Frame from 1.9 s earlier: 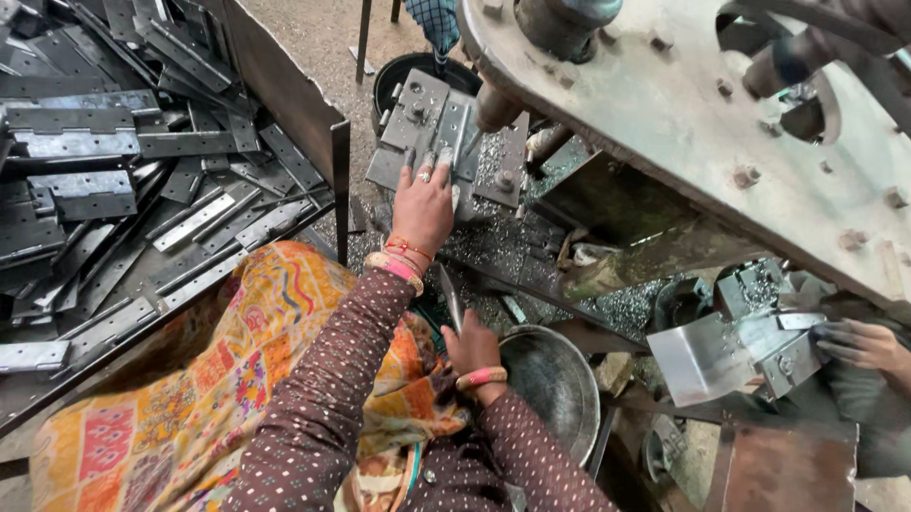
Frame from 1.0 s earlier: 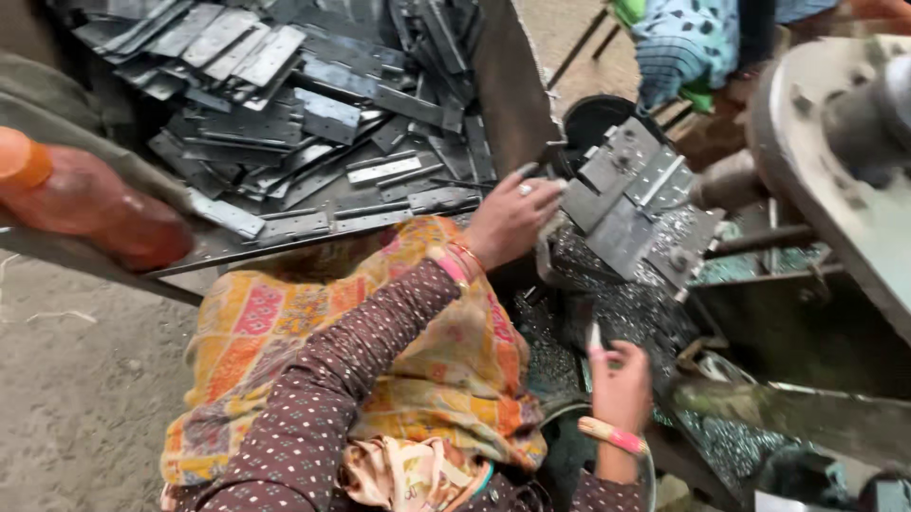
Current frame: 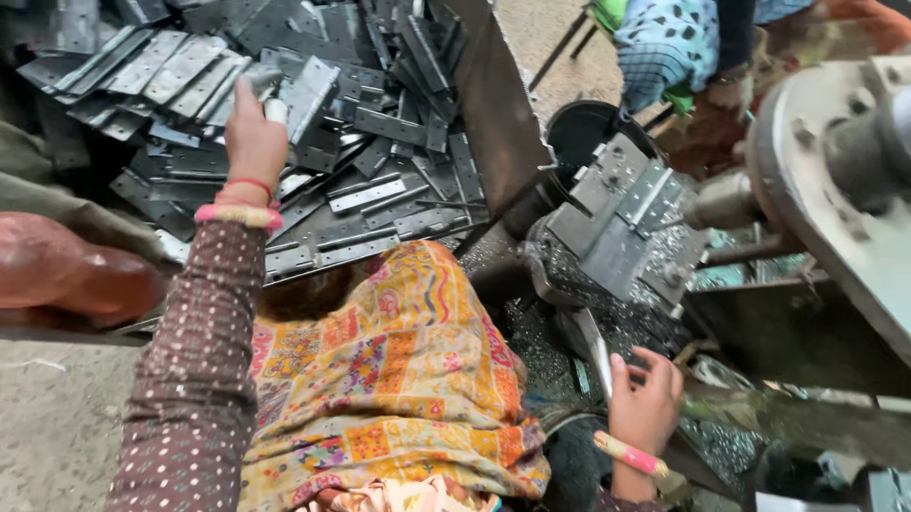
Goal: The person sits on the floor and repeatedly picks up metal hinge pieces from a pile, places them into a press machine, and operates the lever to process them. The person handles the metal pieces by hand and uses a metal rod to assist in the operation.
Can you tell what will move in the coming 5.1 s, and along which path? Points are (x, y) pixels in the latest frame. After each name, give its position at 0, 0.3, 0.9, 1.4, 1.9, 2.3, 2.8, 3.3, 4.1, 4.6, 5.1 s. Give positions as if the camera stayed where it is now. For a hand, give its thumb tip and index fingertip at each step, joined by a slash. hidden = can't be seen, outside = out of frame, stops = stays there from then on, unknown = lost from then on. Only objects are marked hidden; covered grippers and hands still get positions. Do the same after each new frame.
steel lever handle: (596, 350) (603, 336) (621, 338) (574, 343) (565, 351) (583, 328) (590, 327) (581, 331) (627, 341) (630, 351) (628, 341)
steel hinge with holes: (652, 198) (652, 198) (652, 198) (695, 175) (685, 172) hidden hidden hidden hidden hidden hidden
steel hinge with holes: (306, 98) (548, 185) (641, 245) (664, 234) (662, 219) (660, 210) (675, 198) (674, 185) (684, 202) (656, 259) (662, 217)
left hand: (278, 108)/(268, 74) (525, 169)/(531, 149) (611, 287)/(615, 265) (617, 272)/(625, 252) (624, 255)/(625, 242) (624, 252)/(627, 240) (637, 240)/(633, 234) (635, 226)/(632, 224) (651, 240)/(641, 230) (621, 283)/(634, 263) (690, 250)/(689, 242)
right hand: (617, 357)/(637, 350) (617, 351)/(640, 346) (622, 348)/(643, 342) (545, 377)/(580, 373) (543, 375)/(568, 381) (555, 364)/(589, 368) (562, 358)/(598, 362) (564, 354)/(591, 360) (648, 347)/(678, 347) stops

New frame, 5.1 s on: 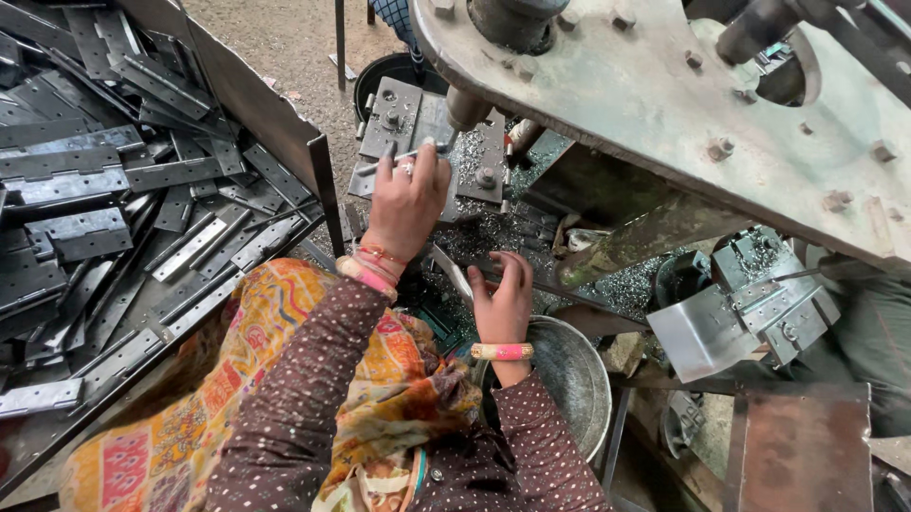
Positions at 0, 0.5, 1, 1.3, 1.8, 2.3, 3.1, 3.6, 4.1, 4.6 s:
steel lever handle: (454, 276) (454, 276) (454, 277) (450, 302) (450, 297) (448, 280) (440, 303) (425, 303) (425, 303) (421, 283)
steel hinge with holes: (404, 164) (403, 149) (436, 174) (440, 176) (438, 156) (437, 140) (429, 124) (410, 141) stops
steel hinge with holes: hidden hidden hidden hidden hidden hidden hidden outside outside (164, 162)
left hand: (438, 177)/(432, 172) (400, 177)/(378, 160) (429, 217)/(425, 207) (426, 215)/(424, 203) (427, 201)/(424, 191) (428, 198)/(426, 193) (418, 178)/(415, 174) (132, 275)/(116, 251) outside (185, 190)/(168, 175)
right hand: (472, 267)/(494, 254) (468, 268)/(490, 254) (465, 272)/(486, 259) (445, 336)/(470, 312) (446, 334)/(468, 317) (442, 319)/(474, 304) (437, 334)/(460, 326) (439, 291)/(454, 268) (440, 301)/(455, 285) (436, 291)/(447, 274)

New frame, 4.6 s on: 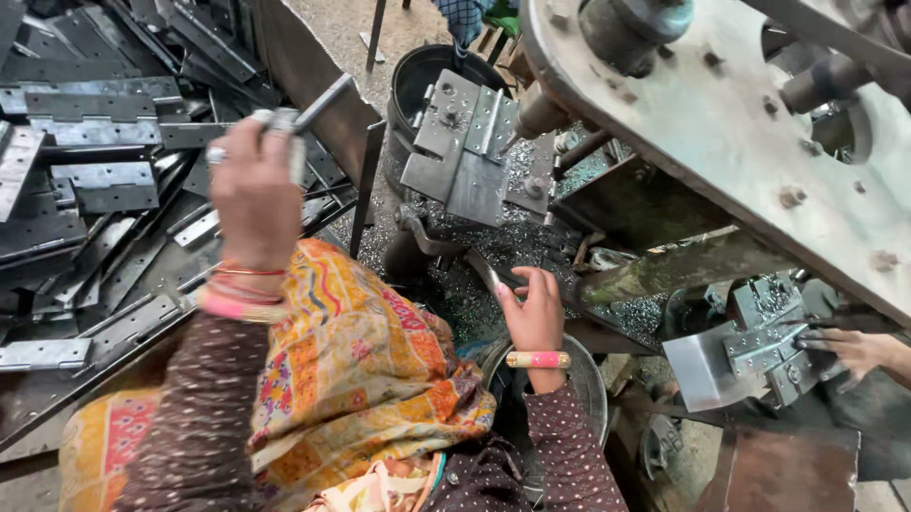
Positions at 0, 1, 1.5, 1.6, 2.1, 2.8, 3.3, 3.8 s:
steel hinge with holes: (491, 124) (500, 112) (505, 111) (504, 111) hidden hidden hidden hidden
steel hinge with holes: (305, 119) (499, 171) (502, 171) (500, 170) (510, 152) (507, 133) (510, 131) (498, 194)
left hand: (293, 150)/(281, 133) (481, 210)/(478, 197) (481, 212)/(479, 199) (481, 206)/(480, 191) (482, 204)/(481, 191) (488, 180)/(483, 173) (483, 172)/(481, 172) (474, 239)/(475, 220)
right hand: (503, 287)/(516, 272) (502, 281)/(517, 272) (468, 332)/(499, 306) (476, 320)/(508, 304) (475, 326)/(501, 316) (477, 318)/(506, 310) (477, 318)/(503, 312) (511, 271)/(537, 256)

